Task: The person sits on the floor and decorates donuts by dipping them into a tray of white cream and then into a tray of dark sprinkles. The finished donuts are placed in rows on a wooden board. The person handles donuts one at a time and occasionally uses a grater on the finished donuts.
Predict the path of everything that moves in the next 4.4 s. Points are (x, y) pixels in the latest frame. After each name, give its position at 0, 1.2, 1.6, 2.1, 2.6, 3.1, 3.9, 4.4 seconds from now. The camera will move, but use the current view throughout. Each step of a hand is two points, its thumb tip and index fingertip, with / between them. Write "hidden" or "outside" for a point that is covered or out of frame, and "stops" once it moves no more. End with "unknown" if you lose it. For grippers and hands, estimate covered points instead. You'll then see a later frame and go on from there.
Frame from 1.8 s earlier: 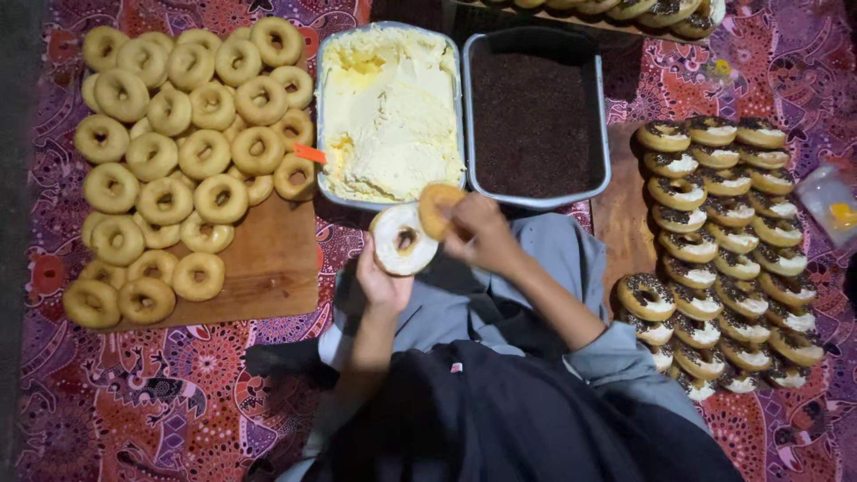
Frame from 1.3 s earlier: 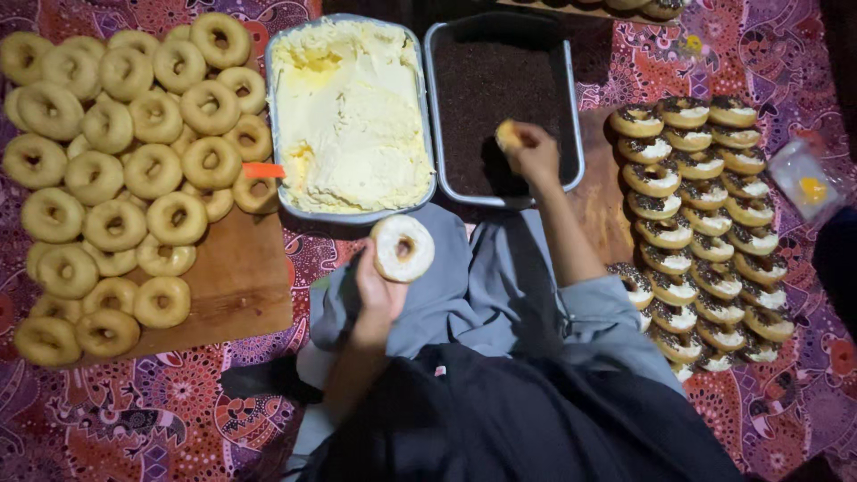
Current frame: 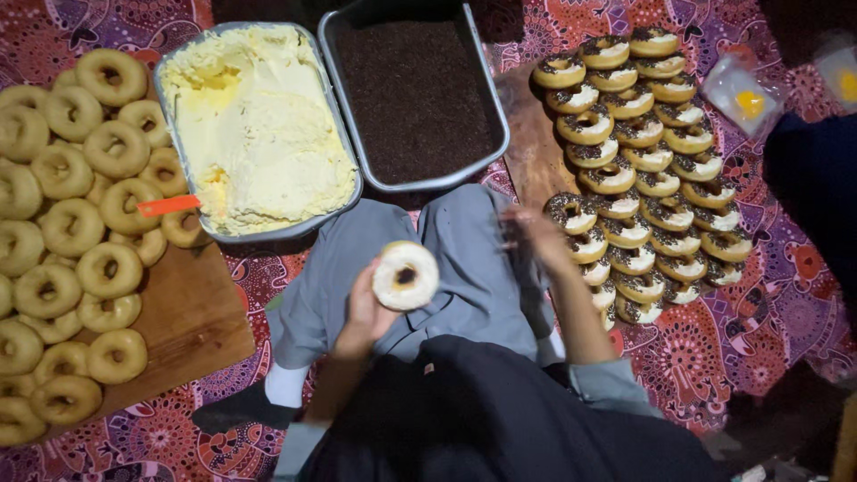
ring donut: (404, 276) (580, 195) (557, 217) stops
ring donut: (110, 269) (110, 269) (110, 269) (110, 269) (125, 283) (346, 291) (222, 311) (188, 344)
ring donut: (130, 205) (130, 205) (130, 205) (130, 222) (107, 268) (334, 322) (255, 310) (248, 317)
left hand: (375, 260)/(405, 252) (285, 281)/(309, 272) (257, 313)/(278, 303) (154, 226)/(153, 242) (134, 260)/(109, 296) (351, 298)/(334, 276) (241, 289)/(269, 259) (238, 286)/(263, 261)
right hand: (526, 222)/(508, 217) (606, 197)/(600, 186) (594, 199)/(600, 194) (578, 217)/(581, 211) (568, 217)/(570, 212) (388, 255)/(380, 251) (313, 277)/(295, 264) (308, 290)/(286, 281)

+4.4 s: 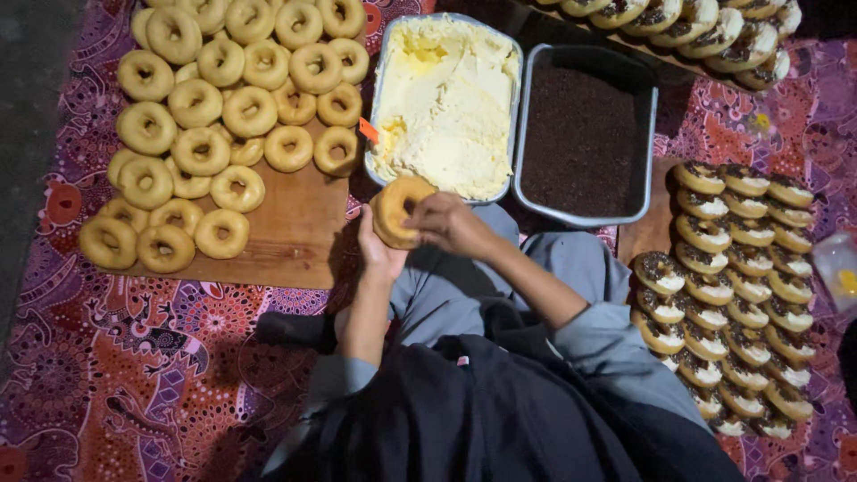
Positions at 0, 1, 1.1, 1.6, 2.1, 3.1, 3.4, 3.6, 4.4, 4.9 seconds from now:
ring donut: (406, 205) (469, 224) (477, 223) (509, 191) (555, 185) (643, 252) (636, 274) stops
ring donut: (394, 225) (450, 215) (452, 212) (460, 229) (456, 241) (469, 243) (509, 279) (590, 192) (676, 246) (636, 250)
left hand: (361, 207)/(394, 196) (434, 219)/(446, 196) (423, 206)/(446, 193) (425, 207)/(455, 198) (421, 220)/(453, 213) (441, 226)/(474, 223) (493, 240)/(501, 244) (464, 233)/(476, 237) (387, 231)/(407, 234) (309, 261)/(328, 257)
right hand: (428, 234)/(417, 217) (479, 232)/(483, 204) (477, 243)/(486, 206) (489, 230)/(501, 191) (564, 194)/(565, 180) (677, 269)/(684, 258) (547, 244)/(523, 245) (599, 199)/(592, 189) (699, 262)/(690, 252) (677, 264)/(690, 257)

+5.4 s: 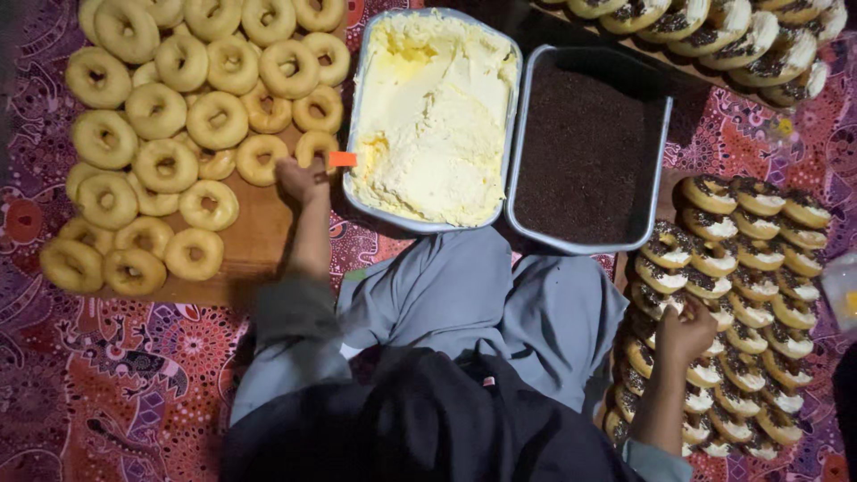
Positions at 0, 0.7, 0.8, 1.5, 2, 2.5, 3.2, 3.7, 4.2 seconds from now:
ring donut: (262, 159) (432, 290) (446, 305) (471, 199) (375, 255) (379, 258) (387, 282) (451, 260) (484, 278)
ring donut: (316, 151) (416, 338) (398, 341) (341, 259) (361, 278) (369, 282) (365, 278) (401, 282) (442, 277)
left hand: (308, 159)/(271, 173) (415, 315)/(399, 295) (406, 314)/(405, 306) (369, 261)/(353, 246) (346, 266)/(369, 249) (351, 260)/(382, 241) (349, 264)/(374, 240) (370, 274)/(395, 250) (408, 259)/(438, 245)
right hand: (671, 307)/(688, 298) (459, 284)/(454, 267) (466, 281)/(455, 274) (477, 215)/(484, 189) (392, 269)/(380, 251) (406, 266)/(395, 249) (414, 297)/(403, 271) (434, 292)/(436, 264) (498, 297)/(487, 255)

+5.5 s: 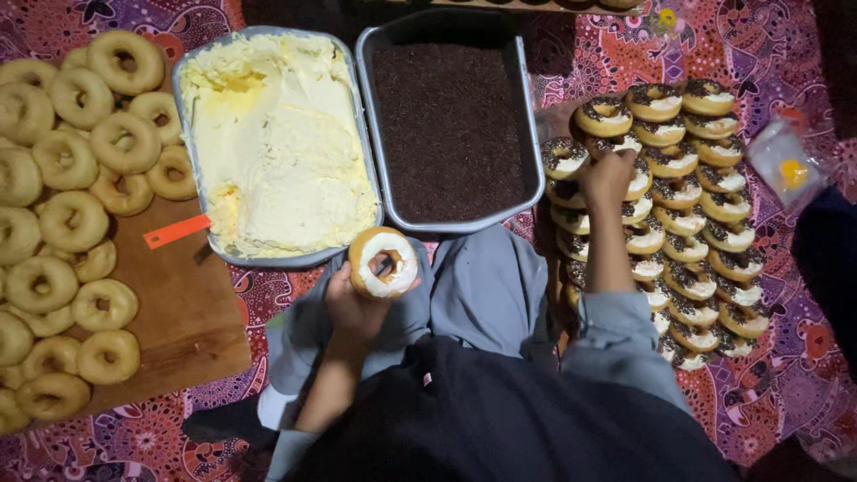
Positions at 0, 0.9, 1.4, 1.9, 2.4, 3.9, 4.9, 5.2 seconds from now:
ring donut: (609, 147) (590, 144) hidden hidden hidden hidden hidden hidden
ring donut: (383, 262) (445, 170) (575, 153) (584, 282) stops
wooden board of decorated donuts: (652, 225) (652, 225) (652, 225) (652, 225) (651, 246) (679, 357) stops
left hand: (349, 261)/(384, 242) (364, 263)/(375, 253) (362, 261)/(382, 252) (356, 265)/(378, 255) (394, 235)/(411, 234) (584, 325)/(581, 360) (604, 441)/(596, 452) (603, 442)/(594, 455)
right hand: (581, 164)/(587, 154) (450, 179)/(452, 164) (599, 165)/(601, 151) (586, 162)/(593, 158) (644, 385)/(637, 374) outside outside outside

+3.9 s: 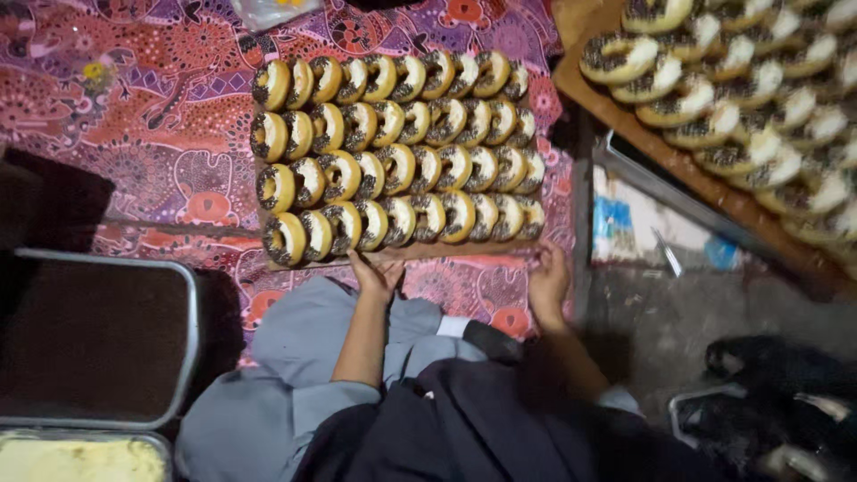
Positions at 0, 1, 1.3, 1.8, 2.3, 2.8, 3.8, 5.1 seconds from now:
small metal grater: hidden hidden hidden hidden hidden (724, 414) (385, 300) (546, 248)
piece of cheese: hidden hidden outside outside outside (799, 375) (542, 317) (563, 239)
black plastic bag: (783, 408) outside (833, 443) (856, 442) (848, 440) outside stops
left hand: (346, 250)/(389, 251) (436, 271)/(454, 273) (440, 270)/(460, 272) (459, 271)/(467, 272) (463, 269)/(473, 272) (507, 287)/(515, 287) (393, 346)/(408, 348) (548, 276)/(547, 280)
right hand: (546, 257)/(543, 238) (797, 477)/(805, 481) outside outside outside (833, 378)/(814, 362) (549, 296)/(522, 290) (567, 246)/(566, 232)

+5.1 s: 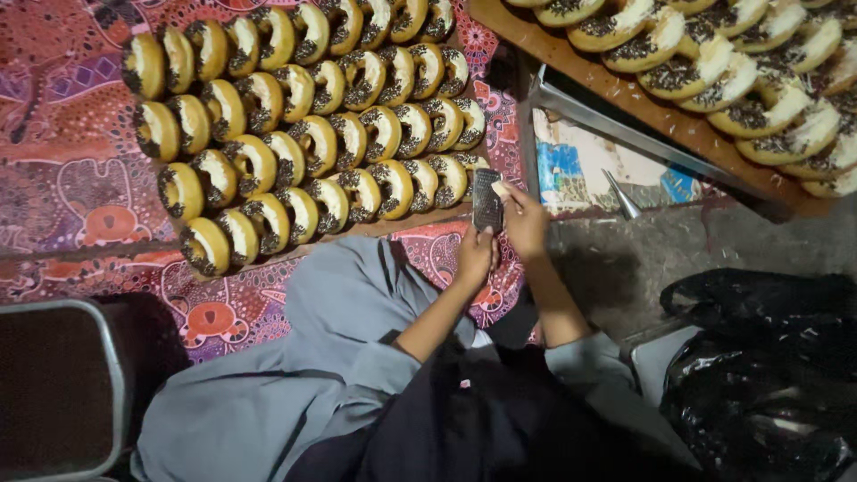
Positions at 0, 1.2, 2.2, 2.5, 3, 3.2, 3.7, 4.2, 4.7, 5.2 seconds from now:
small metal grater: (486, 201) (492, 209) (469, 211) (457, 192) (460, 214) (477, 247) (459, 193) (470, 227) (438, 221) (431, 200)
piece of cheese: (501, 190) (489, 173) (481, 185) (459, 177) (456, 174) (460, 172) (458, 177) (458, 179) (471, 170) (425, 189)
left hand: (491, 231)/(491, 234) (505, 231)/(503, 239) (476, 243)/(473, 257) (467, 224)/(465, 236) (475, 242)/(475, 258) (481, 275)/(481, 290) (470, 221)/(469, 234) (479, 264)/(481, 262) (447, 253)/(450, 270) (443, 228)/(441, 236)
right hand: (506, 198)/(504, 183) (498, 177)/(493, 173) (488, 197)/(485, 181) (464, 186)/(461, 174) (464, 181)/(458, 176) (468, 177)/(466, 166) (465, 183)/(462, 174) (466, 175)/(462, 171) (476, 177)/(474, 171) (431, 193)/(429, 188)

